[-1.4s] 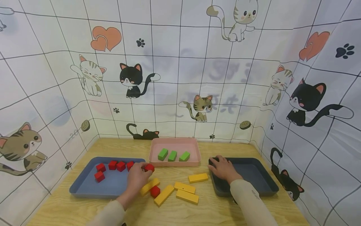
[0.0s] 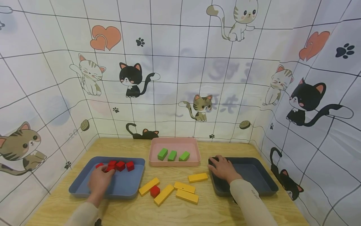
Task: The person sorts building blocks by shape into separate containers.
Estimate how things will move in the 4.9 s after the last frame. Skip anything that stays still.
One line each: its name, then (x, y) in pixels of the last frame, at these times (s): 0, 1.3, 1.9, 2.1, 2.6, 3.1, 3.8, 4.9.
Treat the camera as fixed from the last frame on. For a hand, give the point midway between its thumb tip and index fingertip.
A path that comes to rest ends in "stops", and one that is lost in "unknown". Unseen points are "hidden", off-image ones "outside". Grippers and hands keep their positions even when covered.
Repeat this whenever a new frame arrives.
red cube: (155, 191) (155, 191) (155, 191) (155, 191) (155, 191) (155, 191) (155, 191) (150, 184)
left hand: (112, 169) (124, 167) (123, 167) (118, 168) (102, 173) (96, 176) (88, 182) (85, 184)
right hand: (212, 163) (212, 163) (212, 163) (211, 163) (208, 162) (187, 166) (162, 183) (152, 185)

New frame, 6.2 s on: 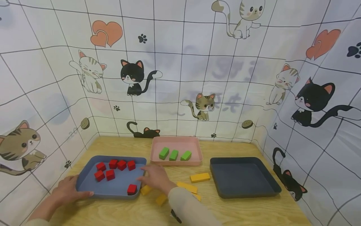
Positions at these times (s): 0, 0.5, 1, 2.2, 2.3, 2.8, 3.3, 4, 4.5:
left hand: (87, 183) (98, 174) (125, 164) (153, 163) (153, 164) (155, 164) (153, 163) (151, 163) (150, 163)
right hand: (140, 174) (149, 172) (155, 169) (182, 175) (184, 177) (187, 182) (190, 187) (194, 194) (197, 199)

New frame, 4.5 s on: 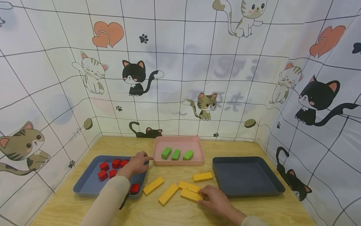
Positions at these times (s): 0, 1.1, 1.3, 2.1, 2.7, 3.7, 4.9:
long yellow block: (192, 196) (192, 197) (193, 186) (226, 164) (223, 170) stops
right hand: (199, 199) (199, 197) (202, 187) (233, 167) (225, 166) (202, 171) (197, 186)

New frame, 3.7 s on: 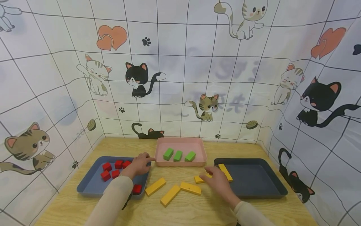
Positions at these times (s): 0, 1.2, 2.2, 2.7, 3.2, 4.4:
long yellow block with a dark dot: (191, 188) (191, 188) (190, 188) (190, 187) (190, 186) (210, 163)
right hand: (204, 172) (198, 187) (196, 190) (195, 190) (196, 188) (215, 166)

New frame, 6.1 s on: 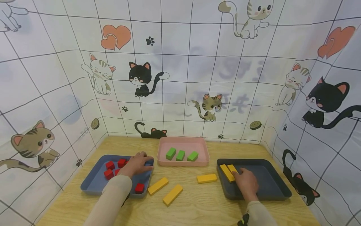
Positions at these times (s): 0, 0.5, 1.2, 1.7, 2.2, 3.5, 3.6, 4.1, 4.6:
long yellow block: (173, 195) (173, 195) (173, 195) (173, 195) (173, 195) (175, 197) (175, 197) (180, 193) (187, 182)
right hand: (240, 171) (232, 168) (209, 168) (189, 176) (176, 187) (180, 197) (180, 197) (184, 194) (191, 184)

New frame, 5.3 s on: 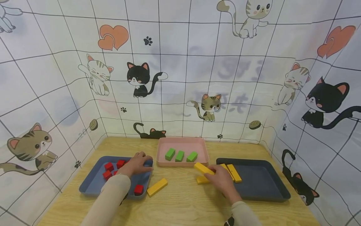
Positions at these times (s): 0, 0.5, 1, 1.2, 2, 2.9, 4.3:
long yellow block: (204, 170) (215, 166) (229, 165) (234, 165) (240, 172) hidden (240, 173)
right hand: (208, 173) (220, 169) (234, 168) (239, 168) (248, 170) (231, 166) (193, 169)

